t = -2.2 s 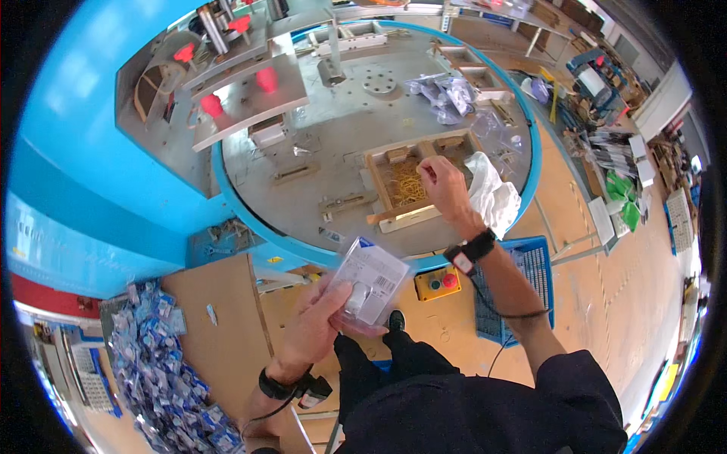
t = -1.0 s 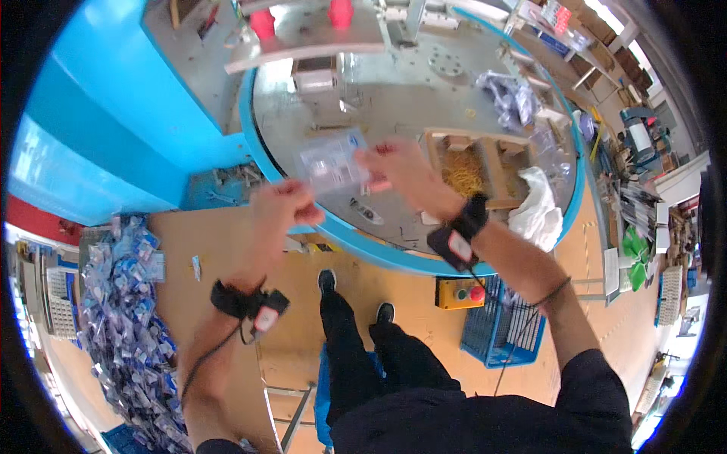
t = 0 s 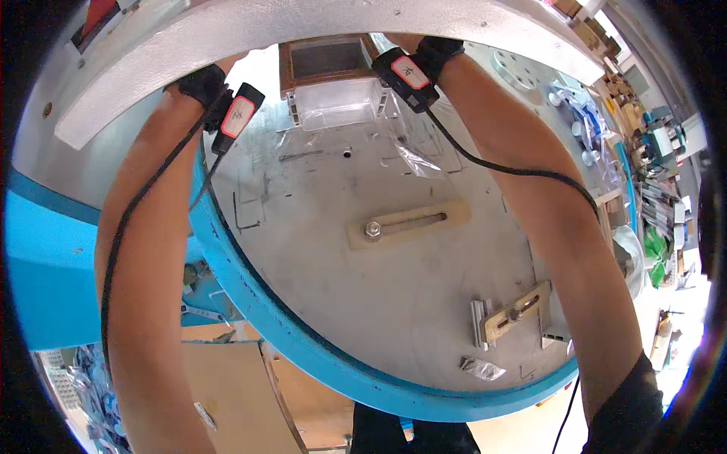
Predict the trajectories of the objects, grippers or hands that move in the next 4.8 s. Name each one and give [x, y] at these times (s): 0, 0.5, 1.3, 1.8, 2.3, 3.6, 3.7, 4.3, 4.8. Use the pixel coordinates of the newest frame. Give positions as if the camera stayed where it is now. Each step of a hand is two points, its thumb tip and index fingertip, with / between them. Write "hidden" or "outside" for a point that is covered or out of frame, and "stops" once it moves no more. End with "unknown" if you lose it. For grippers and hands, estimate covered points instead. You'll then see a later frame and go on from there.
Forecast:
left hand: [274, 25]/[273, 24] [280, 36]/[276, 34] outside/[330, 440] outside outside outside outside outside outside
right hand: [356, 15]/[361, 14] [367, 21]/[368, 17] outside outside outside/[214, 446] outside outside/[590, 443] [615, 379]/[625, 373] [587, 445]/[572, 433]

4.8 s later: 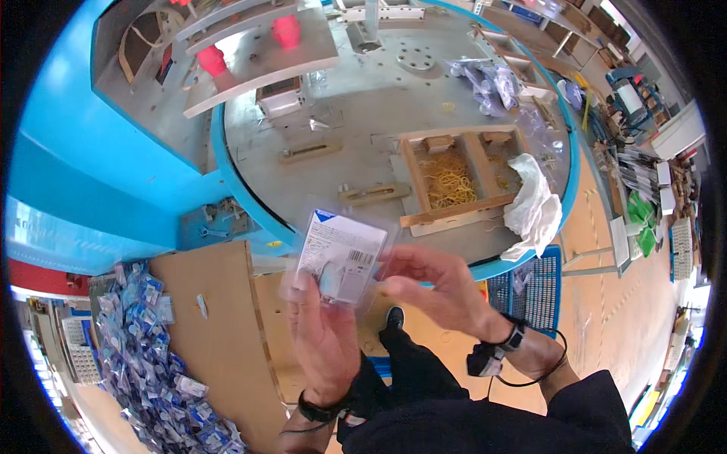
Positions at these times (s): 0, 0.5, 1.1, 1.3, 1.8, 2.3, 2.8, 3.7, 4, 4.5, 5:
clear blister pack with bulb and printed card: [340, 258] [298, 228] [281, 199] [279, 196] [272, 139] [279, 76] [284, 84] [283, 87] [281, 86] [279, 83] [277, 81]
left hand: [311, 282]/[325, 255] [269, 230]/[293, 220] [267, 226]/[267, 205] [260, 219]/[261, 204] [252, 153]/[251, 149] [257, 83]/[258, 79] [266, 87]/[264, 83] [263, 94]/[260, 91] [257, 93]/[259, 91] [213, 173]/[223, 177] [261, 334]/[241, 314]
right hand: [391, 274]/[382, 263] [325, 215]/[331, 211] [307, 191]/[318, 193] [309, 187]/[318, 190] [292, 129]/[302, 138] [285, 66]/[295, 70] [290, 65]/[299, 69] [296, 74]/[302, 77] [302, 78]/[307, 76] [298, 191]/[294, 181] [428, 332]/[435, 314]

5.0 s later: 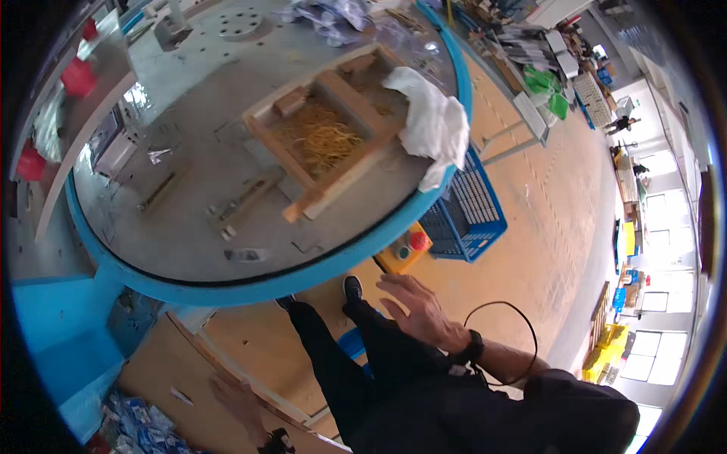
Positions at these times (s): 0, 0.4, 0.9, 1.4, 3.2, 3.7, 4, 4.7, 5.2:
clear blister pack with bulb and printed card: [104, 134] [104, 134] [104, 134] [104, 134] [104, 134] [104, 134] [104, 134] [96, 119] [91, 110]
left hand: [243, 384]/[214, 378] [242, 373]/[212, 363] [252, 371]/[217, 364] [250, 354]/[205, 352] [248, 363]/[206, 357] [247, 359]/[203, 356] [248, 360]/[204, 358] [252, 370]/[210, 371] [250, 372]/[211, 372]
right hand: [385, 304]/[381, 284] [395, 292]/[394, 264] [395, 277]/[394, 251] [385, 301]/[388, 283] [412, 246]/[415, 224] [419, 246]/[421, 221] [349, 258]/[345, 221] [93, 99]/[80, 103] [89, 119]/[89, 122]

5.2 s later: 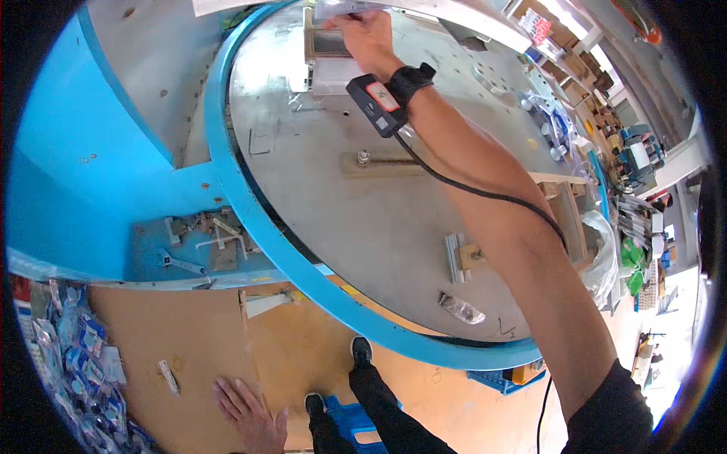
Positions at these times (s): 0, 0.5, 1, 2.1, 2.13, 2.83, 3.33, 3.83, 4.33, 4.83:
clear blister pack with bulb and printed card: [344, 9] [373, 191] hidden hidden hidden outside [388, 408] [305, 376] [289, 359] [293, 360]
left hand: [286, 408]/[237, 383] [290, 434]/[259, 403] unknown
right hand: [327, 15]/[322, 19] [364, 265]/[349, 185] outside unknown

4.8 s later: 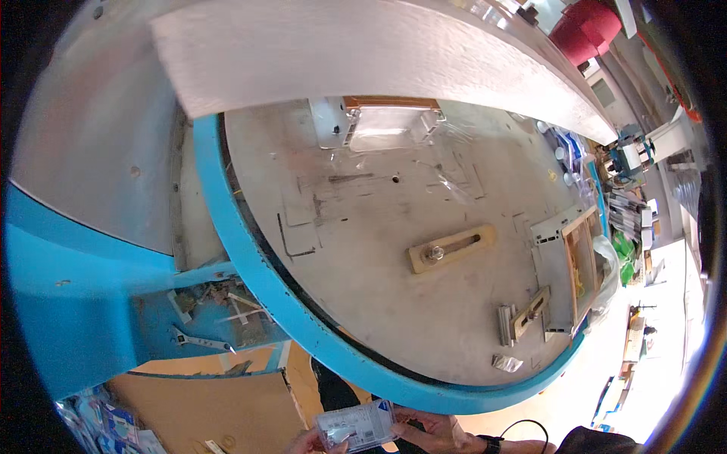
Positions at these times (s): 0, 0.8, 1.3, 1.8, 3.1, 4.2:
clear blister pack with bulb and printed card: [356, 427] [357, 430] [372, 453] hidden hidden hidden
left hand: [341, 449]/[323, 427] [338, 449]/[319, 430] outside/[302, 448] unknown
right hand: [393, 426]/[388, 412] [395, 428]/[390, 412] outside/[402, 435] [624, 432]/[614, 431] unknown

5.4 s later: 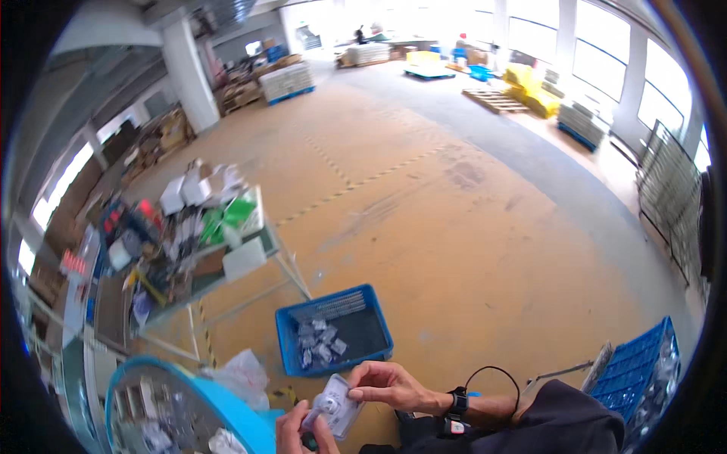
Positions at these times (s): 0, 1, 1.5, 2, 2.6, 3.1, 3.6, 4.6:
clear blister pack with bulb and printed card: [333, 407] [550, 262] [573, 211] [586, 181] [505, 122] [443, 92] [460, 103] [470, 113]
left hand: [318, 418]/[305, 404] [561, 250]/[563, 245] [577, 209]/[578, 211] [587, 182]/[593, 187] [500, 120]/[508, 124] [439, 92]/[439, 92] [458, 101]/[456, 103] [469, 111]/[466, 115]
right hand: [355, 393]/[349, 388] [553, 280]/[551, 277] [579, 222]/[580, 221] [565, 217]/[564, 221] [464, 153]/[467, 159] [408, 126]/[411, 131] [442, 136]/[444, 141] [452, 133]/[454, 137]

